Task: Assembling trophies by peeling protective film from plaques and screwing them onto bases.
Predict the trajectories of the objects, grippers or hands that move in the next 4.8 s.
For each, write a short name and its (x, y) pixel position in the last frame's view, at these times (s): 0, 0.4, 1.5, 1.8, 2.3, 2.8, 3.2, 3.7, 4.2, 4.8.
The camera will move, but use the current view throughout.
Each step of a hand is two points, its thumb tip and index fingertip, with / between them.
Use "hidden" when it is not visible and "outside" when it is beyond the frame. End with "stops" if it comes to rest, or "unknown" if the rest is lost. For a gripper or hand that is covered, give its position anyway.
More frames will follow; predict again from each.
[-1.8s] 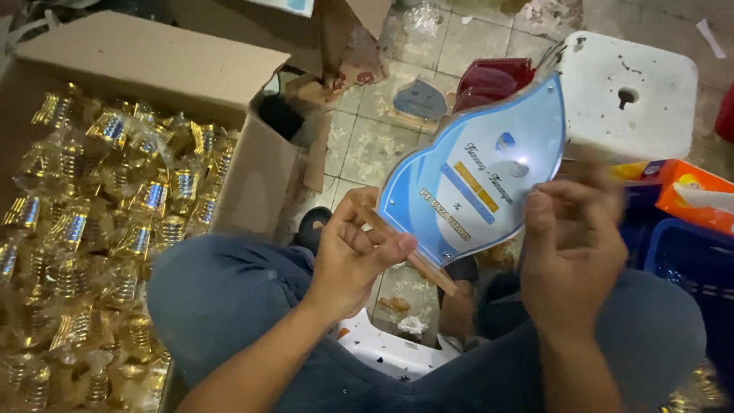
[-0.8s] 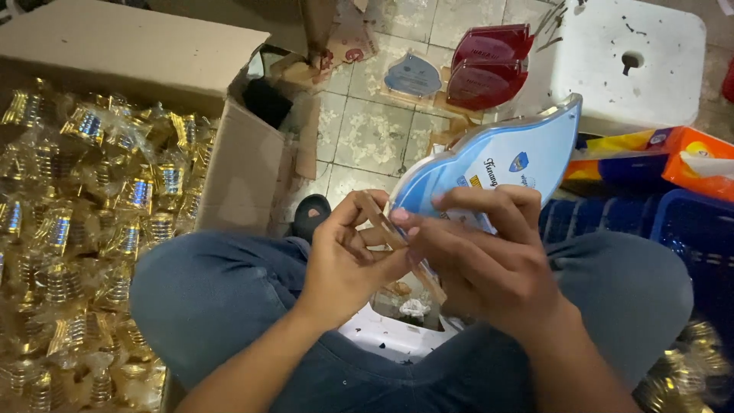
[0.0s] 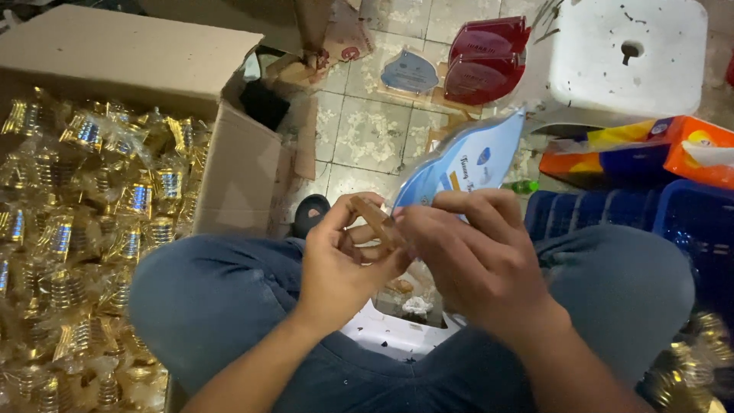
blue acrylic plaque with wooden base: (459, 178) (464, 183) (469, 187) (493, 207) (492, 209) (514, 220) (508, 215) (466, 163) (452, 156) (451, 157)
small silver screw: hidden hidden hidden hidden hidden hidden hidden (551, 181) (532, 177) (514, 175)
left hand: (415, 254)/(386, 212) (412, 251)/(386, 214) (415, 258)/(394, 214) (416, 262)/(403, 219) (418, 262)/(407, 218) (411, 261)/(403, 229) (409, 256)/(401, 227) (379, 235)/(375, 192) (363, 237)/(355, 182) (374, 240)/(355, 204)
right hand: (412, 240)/(403, 222) (438, 215)/(430, 203) (412, 228)/(416, 218) (421, 245)/(422, 226) (435, 239)/(426, 222) (438, 253)/(435, 234) (436, 253)/(436, 231) (551, 197)/(573, 188) (537, 190)/(559, 179) (521, 186)/(535, 176)

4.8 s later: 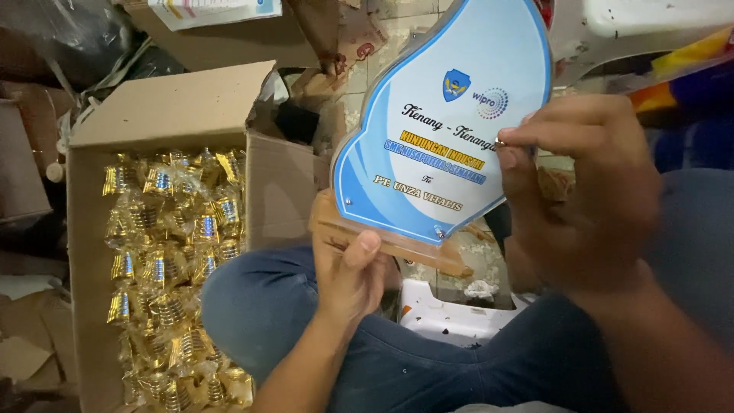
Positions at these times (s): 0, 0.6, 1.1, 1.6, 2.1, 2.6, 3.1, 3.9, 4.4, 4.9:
blue acrylic plaque with wooden base: (438, 138) (431, 132) (433, 129) (432, 132) (434, 133) (454, 143) (440, 136) (430, 127) stops
small silver screw: (498, 142) (507, 135) (545, 110) (534, 132) (534, 127) (404, 214) (402, 219) (404, 224) (403, 224) hidden
left hand: (372, 234)/(356, 202) (370, 231)/(354, 198) (371, 231)/(352, 197) (373, 232)/(349, 188) (378, 234)/(351, 199) (425, 240)/(390, 222) (421, 239)/(386, 220) (417, 233)/(386, 218) (410, 230)/(386, 218) (422, 232)/(386, 217)
right hand: (508, 152)/(521, 139) (519, 136)/(528, 128) (549, 121)/(554, 111) (537, 139)/(548, 127) (535, 137)/(546, 122) (409, 222)/(414, 222) (408, 229)/(412, 220) stops

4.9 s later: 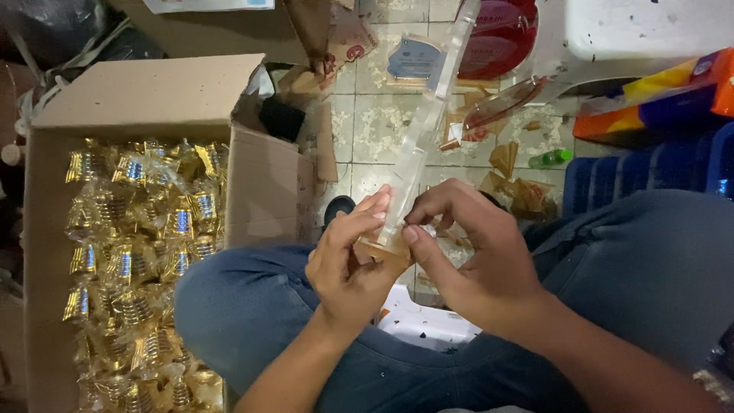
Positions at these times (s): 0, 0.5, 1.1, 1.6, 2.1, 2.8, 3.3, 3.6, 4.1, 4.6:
blue acrylic plaque with wooden base: (427, 132) (430, 138) (429, 137) (417, 128) (405, 136) (249, 113) (291, 110) (335, 115) (438, 240) (442, 243)
small silver screw: hidden hidden hidden hidden hidden (226, 153) (256, 158) (283, 171) hidden hidden
left hand: (416, 233)/(382, 217) (418, 234)/(388, 220) (413, 230)/(389, 219) (406, 236)/(397, 219) (392, 224)/(396, 197) (250, 166)/(227, 152) (275, 175)/(266, 156) (306, 192)/(293, 158) (325, 257)/(387, 183) (428, 240)/(419, 174)
right hand: (409, 228)/(410, 225) (421, 211)/(411, 231) (418, 221)/(416, 233) (422, 216)/(397, 187) (419, 204)/(403, 204) (422, 158)/(420, 162) (403, 94)/(400, 98) (423, 22)/(397, 35) (470, 147)/(466, 160) (467, 170)/(464, 171)

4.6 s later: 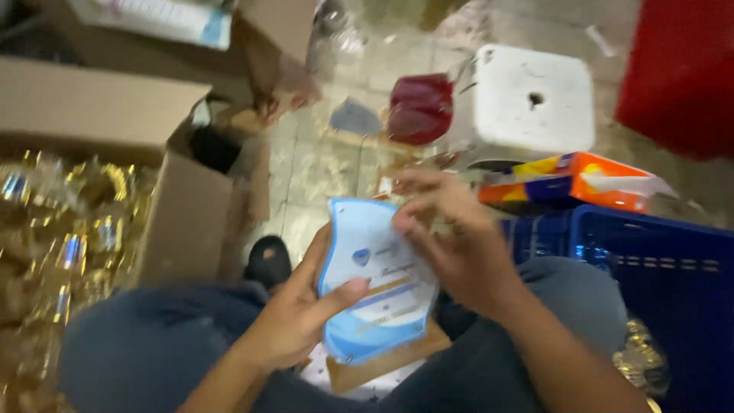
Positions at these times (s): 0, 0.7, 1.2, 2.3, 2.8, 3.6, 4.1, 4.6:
blue acrylic plaque with wooden base: (376, 287) (348, 284) (342, 280) (331, 251) stops
left hand: (364, 284)/(357, 222) (350, 276)/(338, 213) (349, 277)/(336, 216) (338, 273)/(331, 217) (336, 273)/(330, 215) (330, 277)/(327, 216) (335, 274)/(328, 214) (332, 280)/(329, 217)
right hand: (402, 223)/(399, 224) (351, 224)/(348, 218) (351, 227)/(348, 221) (350, 226)/(350, 220) (355, 226)/(363, 220) (353, 228)/(353, 221) stops

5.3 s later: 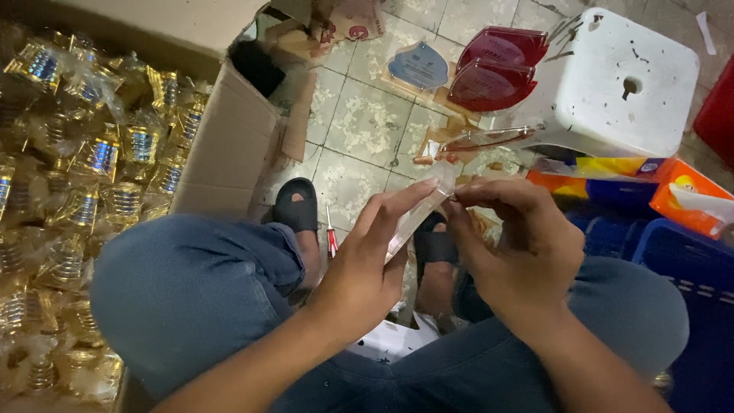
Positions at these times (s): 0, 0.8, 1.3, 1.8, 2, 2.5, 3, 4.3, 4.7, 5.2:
blue acrylic plaque with wooden base: (415, 218) (415, 216) (417, 212) (415, 220) (416, 222) (415, 207) (417, 205) (488, 222) (446, 200) (391, 113)
small silver screw: (448, 196) (448, 197) (451, 199) (447, 198) (445, 197) (438, 180) hidden (560, 137) hidden hidden
left hand: (405, 254)/(431, 185) (403, 253)/(432, 188) (393, 255)/(434, 190) (402, 259)/(432, 186) (402, 260)/(432, 187) (403, 243)/(428, 178) (402, 241)/(433, 171) (459, 286)/(443, 259) (348, 209)/(307, 147) (272, 243)/(277, 234)
right hand: (448, 208)/(470, 191) (451, 207)/(477, 195) (465, 196)/(450, 223) (461, 207)/(459, 198) (457, 198)/(462, 209) (451, 185)/(440, 185) (448, 184)/(443, 182) (599, 193)/(543, 181) (467, 191)/(469, 168) (419, 109)/(415, 100)

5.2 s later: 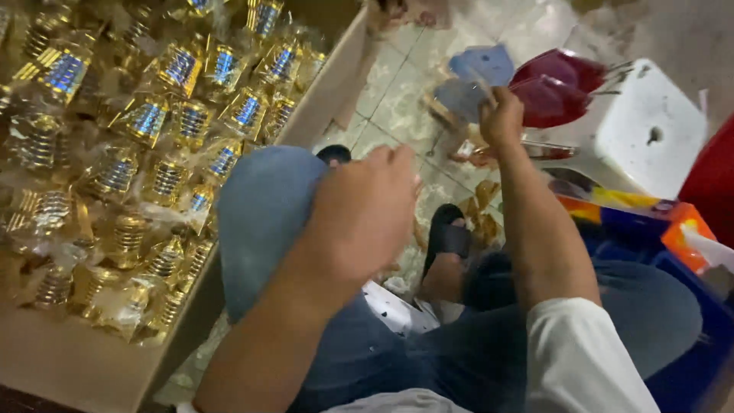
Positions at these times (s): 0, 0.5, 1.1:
blue acrylic plaque with wooden base: (461, 101) (451, 99) (557, 112)
left hand: (409, 184)/(407, 179) (416, 191)/(411, 175) (449, 193)/(428, 196)
right hand: (489, 104)/(486, 95) (477, 101)/(484, 87) outside

